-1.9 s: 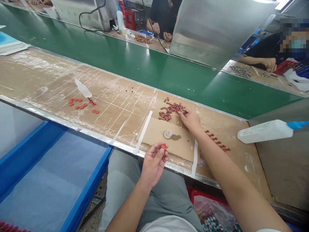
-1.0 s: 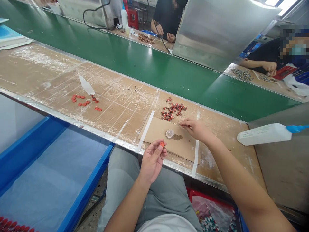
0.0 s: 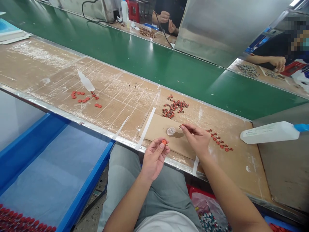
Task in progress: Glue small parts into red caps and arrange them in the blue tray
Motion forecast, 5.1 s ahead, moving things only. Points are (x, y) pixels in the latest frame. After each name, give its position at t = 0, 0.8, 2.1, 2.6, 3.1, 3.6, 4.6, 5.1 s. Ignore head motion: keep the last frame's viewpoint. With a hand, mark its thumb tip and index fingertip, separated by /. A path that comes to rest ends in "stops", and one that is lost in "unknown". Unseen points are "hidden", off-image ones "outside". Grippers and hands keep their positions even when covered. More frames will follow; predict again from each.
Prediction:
red round cap: (165, 142) (164, 143) (169, 146) (168, 146) (168, 146) (169, 148) (171, 148) (172, 150)
small red and black figurine: (182, 126) (175, 129) (176, 146) (175, 146) (174, 146) (174, 148) (177, 147) (179, 149)
left hand: (164, 144)/(163, 139) (164, 145)/(163, 140) (168, 149)/(170, 143) (167, 148)/(168, 143) (167, 149)/(168, 144) (169, 152)/(168, 145) (171, 151)/(169, 148) (172, 152)/(171, 149)
right hand: (183, 128)/(184, 124) (175, 131)/(173, 128) (176, 151)/(179, 146) (175, 151)/(177, 145) (174, 151)/(176, 147) (173, 153)/(176, 148) (176, 152)/(178, 146) (177, 153)/(181, 148)

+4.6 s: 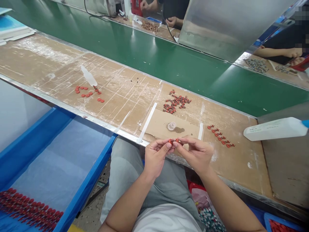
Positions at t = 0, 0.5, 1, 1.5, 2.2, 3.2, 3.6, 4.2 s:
red round cap: (171, 141) (172, 143) (174, 144) (176, 145) (177, 145) (240, 156) (232, 150) (232, 150)
small red and black figurine: (177, 140) (179, 142) (181, 145) (183, 144) (184, 144) (246, 157) (237, 150) (237, 150)
red round cap: hidden hidden hidden hidden hidden (166, 153) (171, 154) (174, 155)
left hand: (170, 143)/(169, 141) (172, 145)/(171, 142) (176, 149)/(174, 145) (176, 150)/(175, 147) (179, 151)/(176, 147) (167, 140)/(173, 139) (166, 138)/(179, 137) (173, 145)/(183, 145)
right hand: (176, 146)/(178, 139) (177, 146)/(180, 141) (178, 147)/(182, 145) (179, 148)/(184, 143) (181, 147)/(185, 142) (235, 152)/(238, 149) (223, 163)/(228, 156) (178, 165)/(174, 160)

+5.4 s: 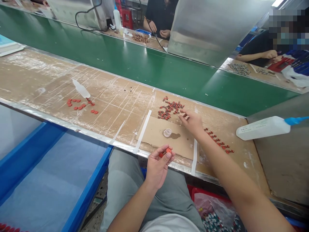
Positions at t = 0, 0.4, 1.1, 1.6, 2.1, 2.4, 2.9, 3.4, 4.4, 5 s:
red round cap: (169, 150) (165, 150) (165, 149) (165, 148) (164, 148) (164, 147) (163, 147) (164, 147) (162, 146) (161, 145)
small red and black figurine: hidden (178, 112) (181, 121) (180, 126) (173, 129) (172, 129) (176, 127) (183, 127) (170, 129) (175, 128)
red round cap: (161, 155) (158, 154) (157, 153) (157, 152) (157, 152) (157, 152) (156, 152) (156, 152) (154, 152) hidden
left hand: (169, 153)/(167, 146) (166, 152)/(165, 146) (165, 150)/(163, 145) (165, 150)/(164, 145) (164, 150)/(164, 145) (164, 150)/(164, 144) (163, 149)/(162, 144) (164, 149)/(163, 144) (162, 149)/(161, 144) (161, 147)/(161, 143)
right hand: (180, 116)/(179, 110) (175, 115)/(174, 114) (177, 122)/(177, 120) (179, 126)/(179, 122) (173, 131)/(171, 127) (172, 132)/(170, 128) (178, 127)/(179, 124) (185, 128)/(183, 124) (172, 132)/(170, 129) (176, 128)/(178, 125)

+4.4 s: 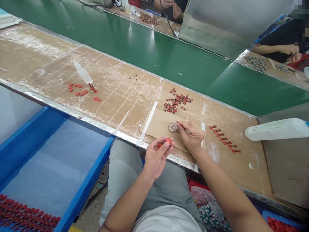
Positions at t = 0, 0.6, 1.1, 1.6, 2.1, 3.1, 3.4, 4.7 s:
red round cap: (168, 140) (168, 139) (172, 142) (173, 143) (173, 143) (172, 144) (172, 144) (173, 148)
small red and black figurine: (178, 124) (183, 122) (184, 138) (181, 144) (179, 143) (178, 145) (178, 145) (181, 148)
left hand: (168, 143)/(168, 138) (167, 141)/(167, 137) (170, 144)/(171, 139) (173, 147)/(172, 141) (173, 146)/(171, 140) (173, 149)/(169, 142) (173, 149)/(169, 143) (176, 153)/(171, 150)
right hand: (179, 127)/(178, 123) (185, 122)/(186, 119) (184, 142)/(189, 136) (180, 149)/(185, 144) (179, 149)/(182, 144) (177, 149)/(181, 146) (177, 149)/(179, 146) (178, 152)/(183, 147)

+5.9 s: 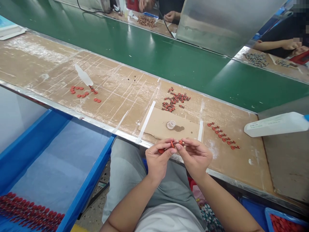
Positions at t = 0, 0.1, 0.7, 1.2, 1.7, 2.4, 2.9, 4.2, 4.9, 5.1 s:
red round cap: (172, 144) (174, 144) (244, 156) (241, 154) (236, 153) stops
small red and black figurine: (180, 142) (182, 142) (249, 157) (246, 158) (241, 152) stops
red round cap: (161, 151) (163, 152) (173, 154) (176, 155) (180, 157) (189, 160) (185, 159) (170, 142) (167, 140) (167, 139)
small red and black figurine: (182, 106) (182, 106) (182, 106) (182, 106) (182, 106) (182, 106) (182, 106) (184, 104) (186, 119) (186, 120)
left hand: (175, 150)/(169, 146) (176, 150)/(171, 145) (174, 143)/(176, 142) (174, 145)/(180, 142) (174, 144)/(187, 144) (187, 160)/(193, 154) (188, 167)/(186, 154) (169, 143)/(169, 139) (166, 142)/(166, 136) (166, 141)/(165, 136)
right hand: (177, 146)/(182, 141) (179, 146)/(184, 140) (245, 157)/(250, 156) (240, 155)/(245, 152) (224, 170)/(236, 164) (192, 159)/(194, 152) (188, 161)/(187, 149) (181, 106)/(181, 104) (182, 120)/(182, 117) (182, 121)/(182, 119)

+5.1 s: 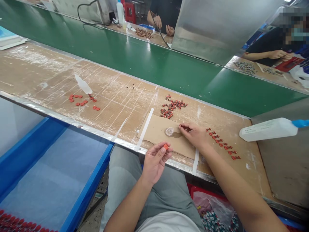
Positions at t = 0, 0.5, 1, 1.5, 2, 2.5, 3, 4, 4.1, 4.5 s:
red round cap: (166, 147) (165, 147) (165, 146) (164, 145) (166, 149) (166, 149) (167, 150) (169, 154) (170, 154) (172, 155)
small red and black figurine: (184, 126) (176, 127) (174, 128) (176, 126) (175, 147) (173, 147) (173, 150) (175, 154) (175, 154) (178, 155)
left hand: (165, 149)/(165, 143) (164, 148)/(164, 143) (163, 147)/(164, 142) (163, 147)/(163, 141) (165, 151)/(165, 145) (165, 151)/(165, 145) (165, 151)/(166, 146) (169, 157)/(168, 150) (170, 157)/(168, 150) (173, 158)/(171, 151)
right hand: (181, 128)/(180, 126) (175, 130)/(175, 126) (174, 130)/(173, 127) (178, 128)/(180, 124) (174, 153)/(178, 147) (173, 153)/(177, 147) (173, 154)/(176, 150) (175, 157)/(178, 153) (175, 158)/(178, 153) (177, 159)/(181, 154)

